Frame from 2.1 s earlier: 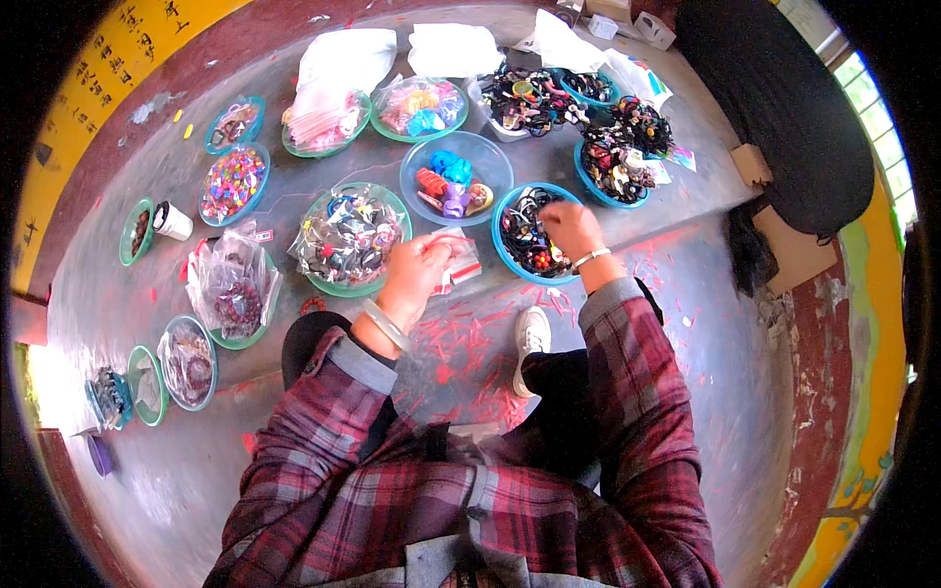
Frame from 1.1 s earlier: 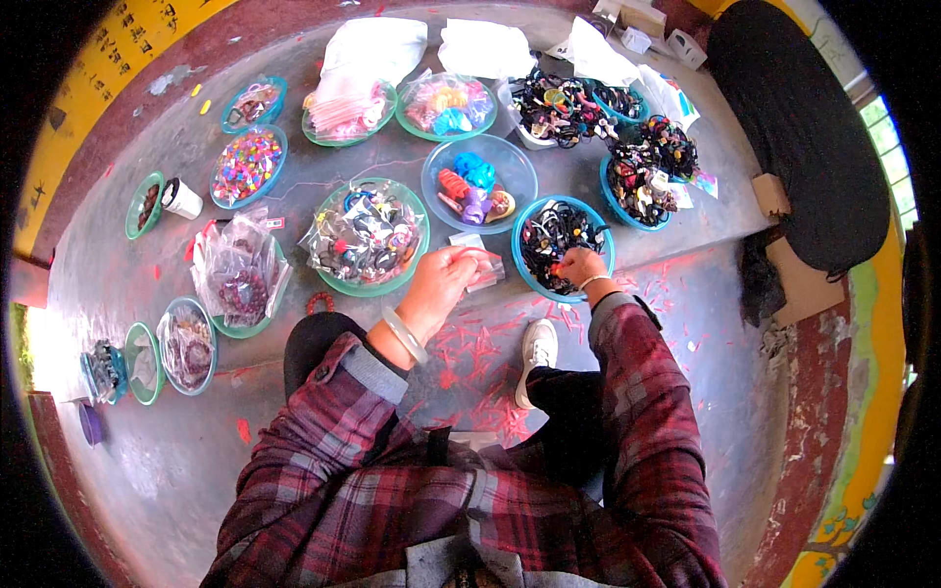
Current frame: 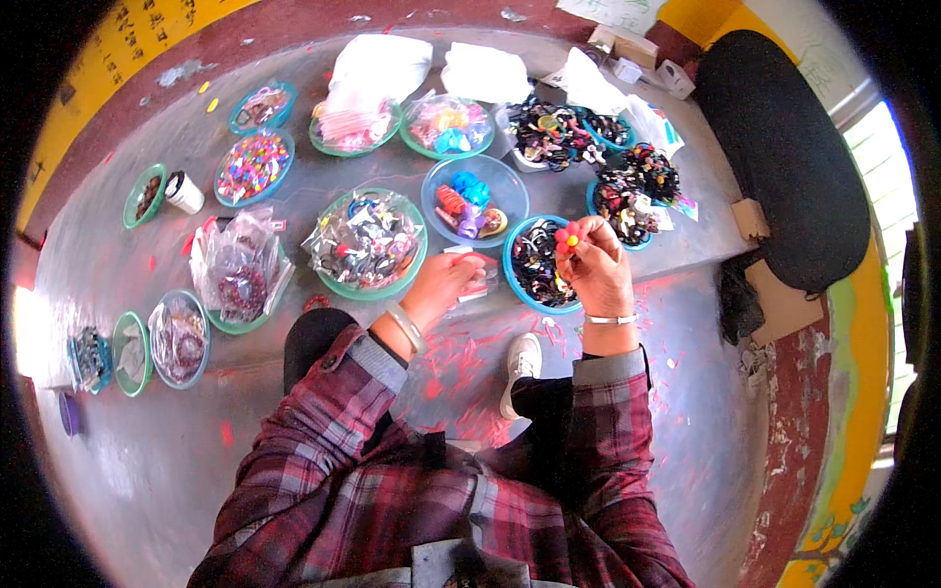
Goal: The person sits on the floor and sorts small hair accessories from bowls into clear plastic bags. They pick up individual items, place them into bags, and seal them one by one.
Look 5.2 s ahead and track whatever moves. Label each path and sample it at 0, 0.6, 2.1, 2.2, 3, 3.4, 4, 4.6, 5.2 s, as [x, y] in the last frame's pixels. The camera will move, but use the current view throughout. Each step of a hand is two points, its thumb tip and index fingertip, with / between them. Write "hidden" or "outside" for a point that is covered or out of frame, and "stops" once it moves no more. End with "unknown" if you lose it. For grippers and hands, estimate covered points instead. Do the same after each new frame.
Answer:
black hair tie with red flower: [568, 244] [507, 274] [500, 287] [500, 287] [497, 276] [492, 275] [491, 288] stops
small clear plastic bag with red strip: [478, 273] [488, 280] [496, 296] [496, 296] [485, 289] [485, 288] [490, 293] [488, 290] [492, 274]
left hand: [475, 264]/[484, 268] [490, 276]/[487, 284] [494, 274]/[505, 288] [493, 272]/[505, 287] [481, 257]/[500, 270] [481, 255]/[501, 265] [488, 260]/[506, 270] [488, 261]/[506, 268] [485, 258]/[503, 253]
right hand: [579, 241]/[584, 238] [518, 275]/[519, 268] [517, 285]/[510, 278] [517, 283]/[510, 276] [513, 282]/[512, 251] [515, 276]/[513, 264] [512, 282]/[508, 268] [504, 291]/[502, 281] [505, 267]/[509, 253]

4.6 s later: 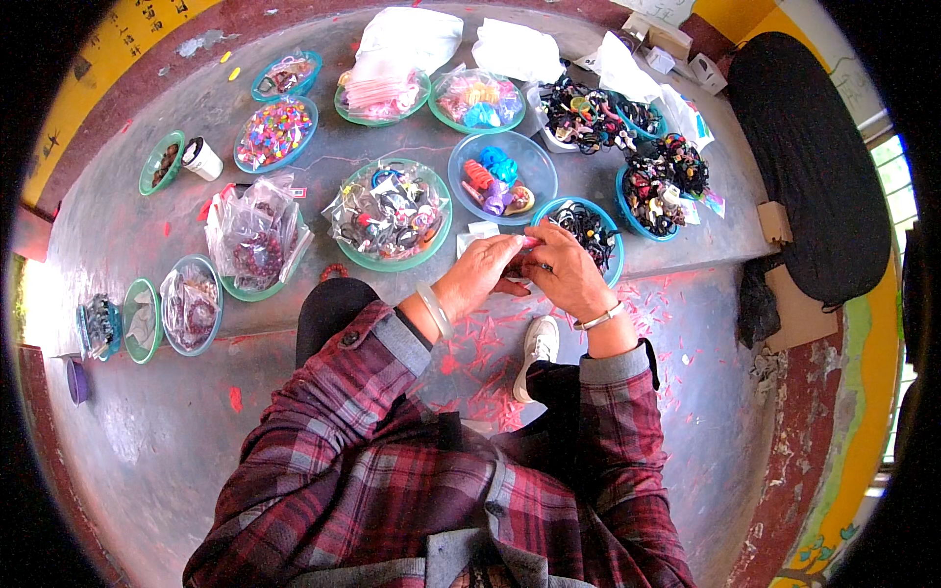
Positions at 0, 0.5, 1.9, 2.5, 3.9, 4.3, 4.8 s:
black hair tie with red flower: [516, 269] [518, 262] [543, 245] [532, 258] [517, 260] [524, 273] [526, 273]
small clear plastic bag with red strip: [516, 268] [521, 251] [550, 238] [535, 247] [526, 252] [525, 271] [528, 271]
left hand: [519, 238]/[536, 247] [516, 235]/[533, 231] [524, 245]/[534, 241] [521, 234]/[531, 225] [517, 239]/[528, 239] [526, 254]/[534, 257] [525, 256]/[537, 259]
right hand: [532, 271]/[531, 260] [535, 246]/[540, 232] [584, 217]/[573, 215] [545, 233]/[538, 234] [563, 232]/[561, 226] [544, 255]/[543, 255] [553, 262]/[544, 258]

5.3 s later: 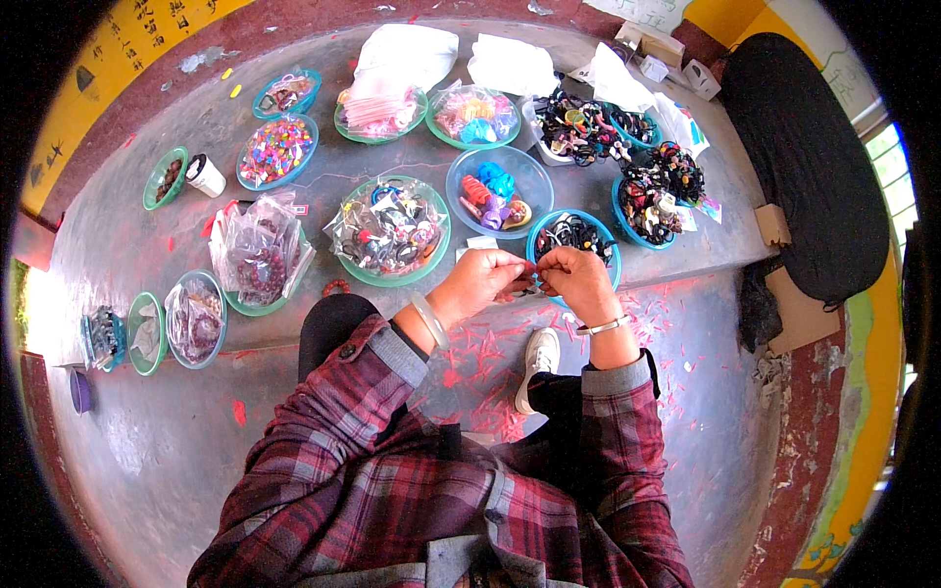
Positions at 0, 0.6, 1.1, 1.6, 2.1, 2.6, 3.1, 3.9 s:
right hand: [547, 273]/[541, 270] [533, 265]/[534, 256] [528, 265]/[531, 263] [524, 269]/[529, 276] [524, 277]/[528, 280] [524, 278]/[530, 280] [527, 273]/[532, 276] [531, 265]/[532, 265]

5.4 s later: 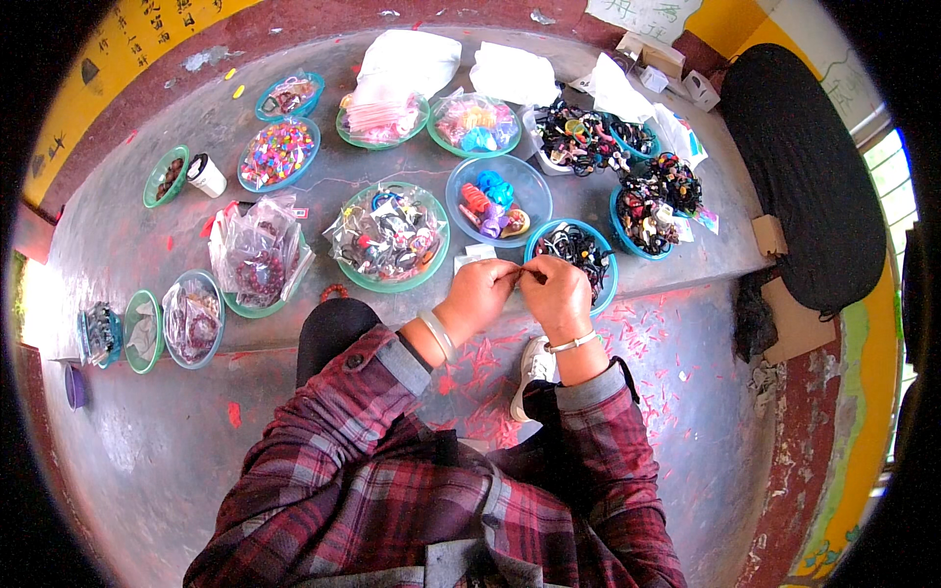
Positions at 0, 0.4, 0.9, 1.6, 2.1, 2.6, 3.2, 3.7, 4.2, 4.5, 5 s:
black hair tie with red flower: hidden [509, 280] [489, 283] [487, 294] [491, 296] [485, 295] [520, 286] [529, 284] [532, 292] [530, 298] [529, 299]
small clear plastic bag with red strip: [520, 273] [512, 277] [493, 280] [497, 292] [502, 293] [495, 293] [519, 282] [526, 276] [534, 283] [530, 290] [526, 289]
left hand: [514, 277]/[520, 271] [507, 260]/[518, 262] [490, 248]/[502, 253] [495, 254]/[506, 260] [494, 253]/[503, 259] [495, 254]/[504, 260] [500, 252]/[513, 257] [503, 253]/[520, 249] [520, 268]/[529, 267] [516, 263]/[529, 265] [509, 260]/[525, 257]
right hand: [531, 272]/[529, 268] [539, 264]/[537, 263] [617, 285]/[612, 284] [649, 415]/[651, 413] [639, 436]/[645, 434] [695, 412]/[678, 405] [543, 288]/[544, 264] [548, 270]/[547, 267] [553, 271]/[551, 267] stops

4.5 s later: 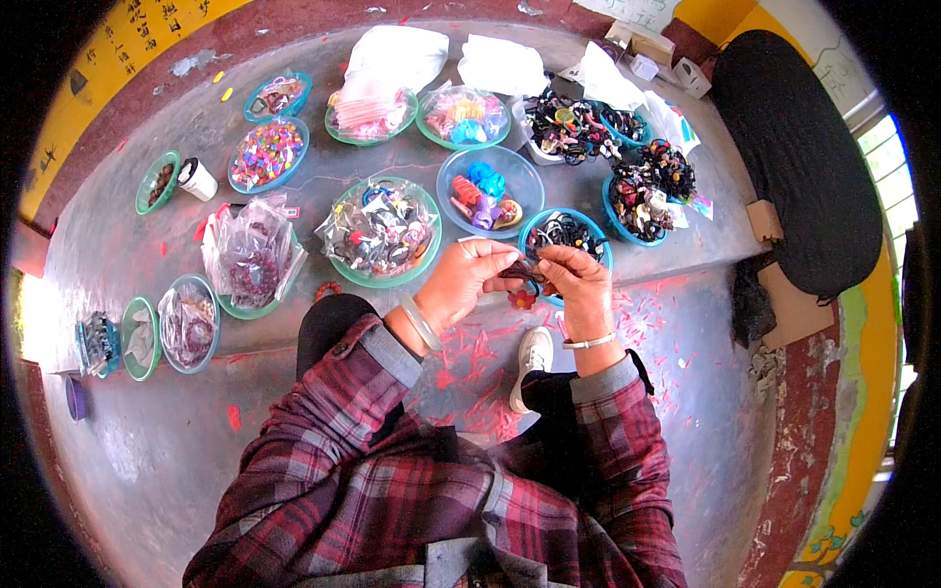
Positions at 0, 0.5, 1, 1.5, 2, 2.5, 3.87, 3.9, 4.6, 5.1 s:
small clear plastic bag with red strip: [523, 279] [520, 279] [520, 275] [524, 280] [516, 277] [516, 277] [507, 280] [504, 280] [412, 245] hidden
left hand: [508, 252]/[521, 255] [501, 250]/[518, 247] [494, 248]/[515, 243] [510, 255]/[520, 260] [510, 254]/[517, 259] [512, 253]/[520, 259] [497, 247]/[504, 253] [498, 248]/[505, 254] [416, 238]/[414, 239] [379, 243]/[375, 242]
right hand: [544, 263]/[542, 254] [547, 265]/[541, 257] [546, 265]/[542, 259] [544, 272]/[534, 264] [534, 264]/[533, 256] [534, 264]/[532, 259] [534, 284]/[528, 284] [535, 283]/[528, 284] [527, 285]/[526, 279] [513, 294]/[513, 289]

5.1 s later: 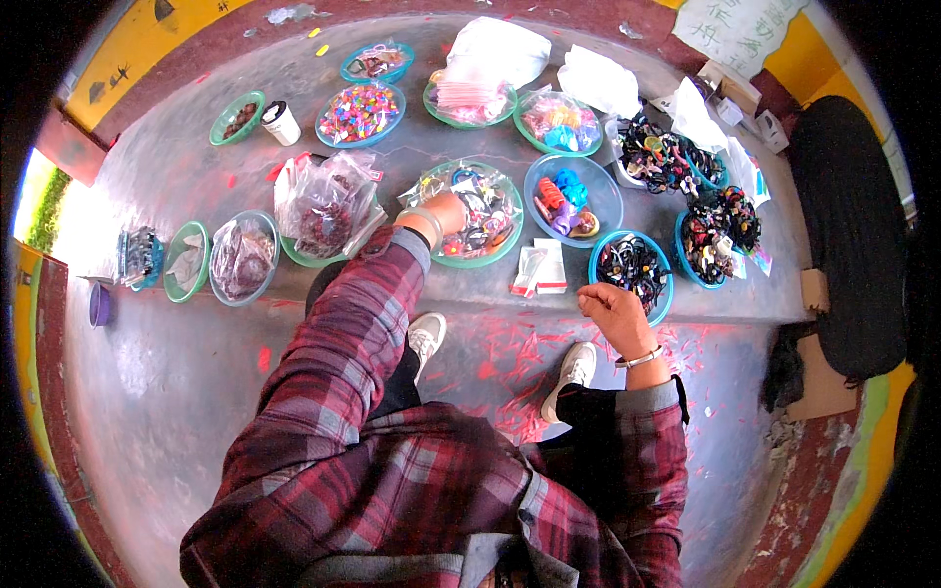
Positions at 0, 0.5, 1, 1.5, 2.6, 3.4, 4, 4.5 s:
clear plastic bags with red strips: [535, 270] [535, 270] [535, 270] [535, 268] [612, 265] [599, 256] [590, 256] [597, 272]
left hand: [458, 224]/[453, 222] [458, 227]/[461, 227] [508, 248]/[509, 250] [522, 278]/[508, 276] [597, 268]/[609, 257] [593, 270]/[601, 270] [582, 265]/[588, 266] [590, 279]/[594, 282]
right hand: [583, 300]/[583, 295] [580, 303]/[579, 298] [633, 263]/[617, 262] [642, 273]/[625, 273] [626, 277]/[616, 268] [612, 281]/[616, 280] [595, 286]/[598, 288] [617, 272]/[623, 273]

